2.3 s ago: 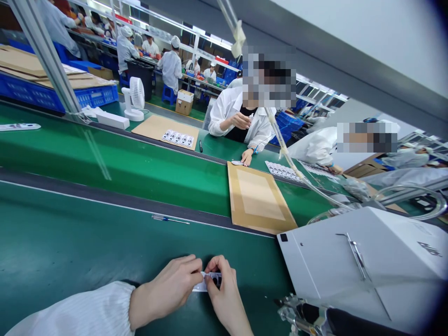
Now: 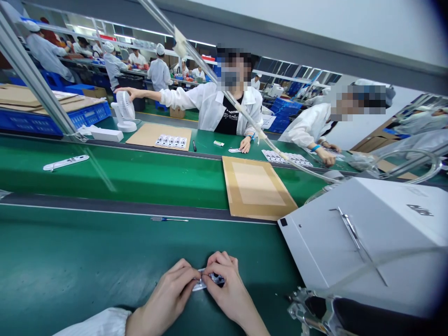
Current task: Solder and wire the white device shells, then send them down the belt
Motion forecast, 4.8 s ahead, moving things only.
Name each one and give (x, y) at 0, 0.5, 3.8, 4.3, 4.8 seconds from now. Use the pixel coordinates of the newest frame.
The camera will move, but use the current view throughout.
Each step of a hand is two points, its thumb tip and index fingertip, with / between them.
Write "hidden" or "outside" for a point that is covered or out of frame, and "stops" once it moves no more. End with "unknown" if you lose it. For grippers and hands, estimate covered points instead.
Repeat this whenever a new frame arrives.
white device shell: (206, 278) (207, 279) (241, 166) stops
white device shell: (66, 162) (66, 162) (66, 162) (161, 158) (222, 250)
left hand: (196, 278)/(203, 283) (197, 281)/(203, 285) (210, 179)/(206, 176) (162, 170)/(156, 171) (212, 258)/(221, 251)

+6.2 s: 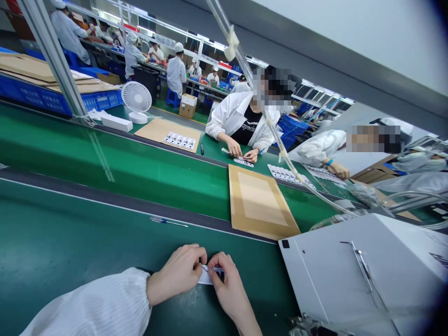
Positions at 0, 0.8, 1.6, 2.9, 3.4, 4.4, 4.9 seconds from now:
white device shell: (208, 274) (209, 275) (207, 276) (212, 277) (213, 278) (218, 281) (215, 270)
left hand: (194, 263)/(203, 269) (197, 270)/(196, 282) (195, 268)/(201, 274) (196, 271)/(201, 278) (193, 271)/(197, 272) (192, 281)/(198, 271) (200, 266)/(206, 259)
right hand: (205, 261)/(210, 270) (204, 261)/(209, 269) (198, 270)/(201, 273) (207, 271)/(205, 280) (207, 273)/(204, 276) (244, 271)/(234, 269) unknown

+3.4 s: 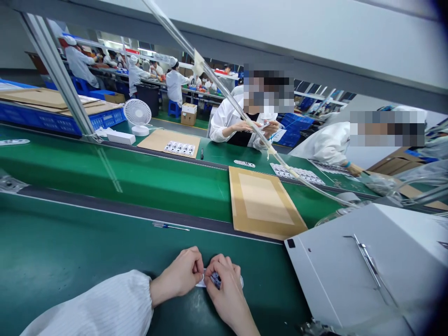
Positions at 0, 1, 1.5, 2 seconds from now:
white device shell: (214, 280) (215, 280) (214, 271) (224, 300)
left hand: (195, 274)/(199, 275) (195, 284)/(200, 274) (201, 269)/(207, 262) (221, 303)/(235, 314)
right hand: (210, 276)/(206, 279) (243, 270)/(235, 270) unknown

